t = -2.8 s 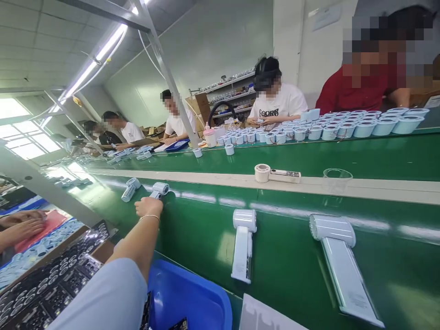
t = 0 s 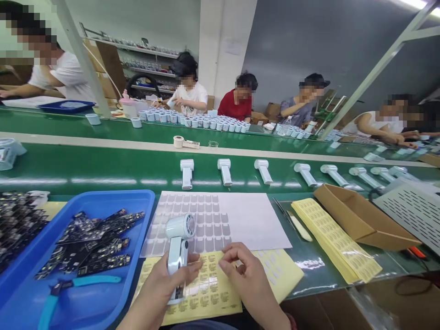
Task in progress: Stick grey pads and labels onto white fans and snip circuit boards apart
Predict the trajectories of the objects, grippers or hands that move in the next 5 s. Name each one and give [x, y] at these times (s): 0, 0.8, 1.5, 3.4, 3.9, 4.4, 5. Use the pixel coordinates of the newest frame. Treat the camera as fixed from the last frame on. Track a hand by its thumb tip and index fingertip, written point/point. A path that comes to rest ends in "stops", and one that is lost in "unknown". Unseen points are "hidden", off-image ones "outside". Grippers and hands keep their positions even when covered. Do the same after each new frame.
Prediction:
white handheld fan: [179, 252] [183, 255] [176, 240] [196, 169] stops
white handheld fan: [7, 153] [7, 153] [7, 153] [46, 149] [127, 121] [179, 190] [167, 245]
grey adhesive pad: hidden hidden hidden hidden hidden [225, 237] [171, 270]
left hand: [198, 263]/[193, 255] [197, 254]/[196, 258] [174, 232]/[181, 227] [76, 150]/[65, 152] [134, 124]/[137, 127] [179, 192]/[193, 192] [174, 229]/[174, 230]
right hand: [222, 260]/[222, 266] [207, 294]/[213, 298] [185, 263]/[185, 268] unknown

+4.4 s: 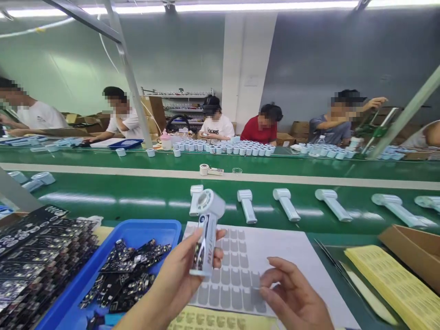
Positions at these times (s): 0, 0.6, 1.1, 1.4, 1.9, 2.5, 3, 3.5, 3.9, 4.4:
white handheld fan: [206, 231] [190, 301] [188, 298] [195, 303] [204, 326] [203, 322] [209, 296] [213, 281] [195, 198] [183, 204]
grey adhesive pad: [257, 295] outside [193, 329] outside hidden hidden hidden hidden hidden hidden
left hand: [206, 229]/[220, 230] [200, 271]/[199, 273] [198, 271]/[197, 272] [203, 278]/[202, 280] outside/[217, 311] [227, 329]/[216, 305] [209, 284]/[204, 270] [225, 305]/[219, 268] [201, 196]/[200, 196] [116, 238]/[115, 218]
right hand: [265, 283]/[265, 262] [201, 328]/[213, 296] [197, 323]/[208, 296] [197, 327]/[219, 279] [255, 328]/outside [255, 327]/outside outside [237, 288]/[235, 297] [279, 275]/[279, 278] unknown

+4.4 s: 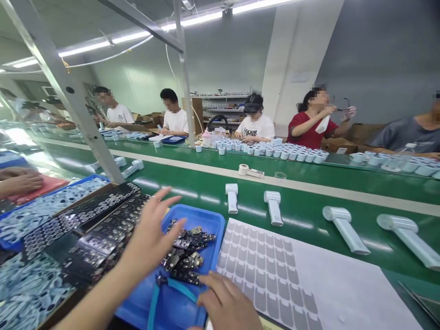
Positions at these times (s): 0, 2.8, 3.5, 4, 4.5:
blue-handled cutters: [164, 288] [198, 249] [195, 255] [193, 270] [190, 279]
black circuit board panel: [110, 234] [172, 270] [169, 282] [164, 277] [162, 277]
left hand: [185, 216]/[182, 200] [176, 237]/[181, 239] [170, 243]/[179, 249] [170, 249]/[171, 242] [167, 246]/[160, 233]

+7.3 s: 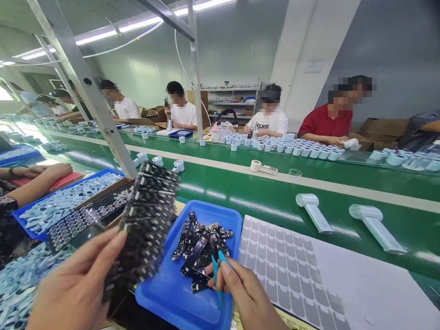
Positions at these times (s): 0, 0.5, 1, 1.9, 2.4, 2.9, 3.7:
blue-handled cutters: [218, 268] [236, 253] [234, 252] [223, 256] [223, 255] [220, 258] [219, 275]
black circuit board panel: hidden hidden [199, 271] [191, 275] [189, 272] stops
right hand: [223, 262]/[215, 291] [238, 246]/[232, 276] [227, 248]/[228, 276] [218, 252]/[220, 285] [220, 241]/[221, 272] [221, 240]/[219, 270] [220, 259]/[224, 300]

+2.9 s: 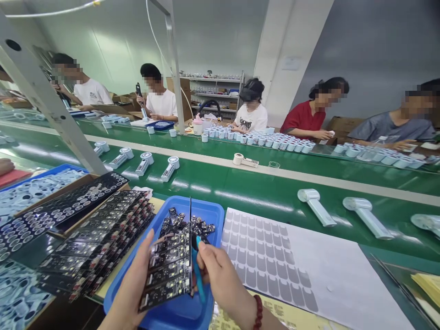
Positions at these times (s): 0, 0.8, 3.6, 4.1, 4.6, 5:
white handheld fan: [170, 168] [170, 168] hidden hidden hidden [272, 277]
blue-handled cutters: [197, 258] [195, 277] [367, 274] stops
grey adhesive pad: hidden hidden hidden hidden [317, 293] [287, 314]
right hand: [201, 237]/[200, 267] [199, 257]/[204, 297] [340, 274]/[329, 255] [316, 285]/[298, 259] [314, 290]/[310, 264] [294, 320]/[298, 288]

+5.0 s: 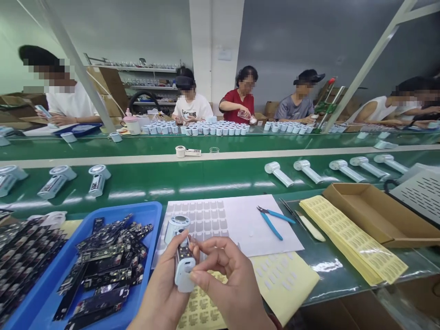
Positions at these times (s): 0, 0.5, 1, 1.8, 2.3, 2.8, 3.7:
white handheld fan: [181, 252] [178, 254] [181, 258] [186, 263] [187, 268] [196, 255] [183, 196]
right hand: [191, 278]/[200, 250] [184, 279]/[193, 253] [180, 280]/[190, 244] [250, 232]/[248, 238] [228, 272]/[225, 278] [208, 276]/[210, 278] [238, 233]/[235, 220]

